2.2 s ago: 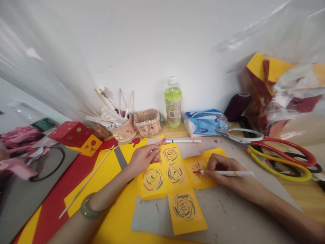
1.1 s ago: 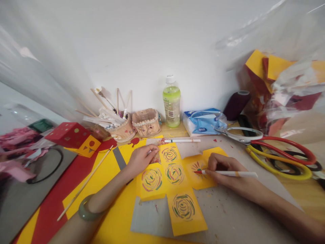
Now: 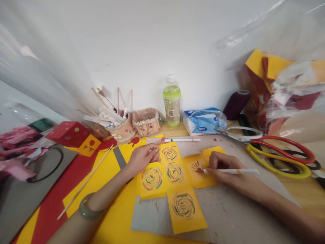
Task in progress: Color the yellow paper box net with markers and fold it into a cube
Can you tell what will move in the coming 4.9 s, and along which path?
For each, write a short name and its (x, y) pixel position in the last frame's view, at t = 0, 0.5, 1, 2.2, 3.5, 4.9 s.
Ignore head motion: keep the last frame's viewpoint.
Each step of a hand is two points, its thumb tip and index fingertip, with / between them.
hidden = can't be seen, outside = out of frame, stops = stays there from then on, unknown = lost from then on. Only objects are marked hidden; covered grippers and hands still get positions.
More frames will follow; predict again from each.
white marker with red tip: (227, 171) (226, 171) hidden (228, 182) (234, 177) (233, 178)

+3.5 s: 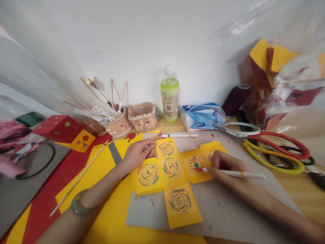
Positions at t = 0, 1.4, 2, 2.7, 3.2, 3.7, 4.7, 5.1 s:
white marker with red tip: (231, 174) (230, 174) (230, 173) (232, 170) (232, 171) (231, 169) (234, 169) (234, 167)
right hand: (207, 165)/(222, 173) (207, 166)/(222, 175) (208, 165)/(222, 174) (211, 165)/(225, 171) (211, 166)/(225, 172) (211, 166)/(225, 171) (213, 163)/(226, 170) (212, 162)/(226, 168)

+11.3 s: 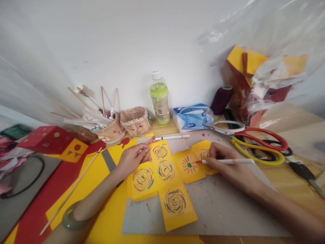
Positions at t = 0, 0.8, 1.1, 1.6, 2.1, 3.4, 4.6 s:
white marker with red tip: (225, 161) (220, 162) (220, 163) (221, 162) (220, 164) (218, 163) (242, 151)
left hand: (147, 149)/(149, 151) (147, 149)/(149, 150) (147, 149)/(149, 151) (147, 150)/(149, 151) (147, 149)/(149, 151) (147, 149)/(149, 150) (134, 138)/(138, 138)
right hand: (205, 157)/(218, 163) (201, 156)/(213, 164) (201, 157)/(213, 164) (201, 155)/(214, 163) (201, 158)/(213, 165) (200, 158)/(211, 164) (217, 139)/(228, 150)

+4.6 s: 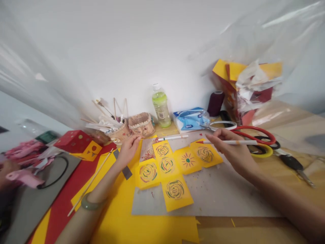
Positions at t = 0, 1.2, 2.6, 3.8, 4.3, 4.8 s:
white marker with red tip: (226, 142) (226, 157) hidden (244, 167) (247, 142) (200, 133)
yellow paper box net: (170, 165) (169, 159) (169, 152) (173, 175) stops
small white marker cap: hidden hidden hidden (152, 195) (147, 152) (167, 141)
left hand: (140, 138)/(143, 139) (158, 178)/(159, 178) (150, 112)/(146, 118) (157, 206)/(162, 198) (152, 157)/(153, 150) (173, 143)/(174, 139)
right hand: (206, 134)/(217, 143) (224, 159)/(218, 162) unknown

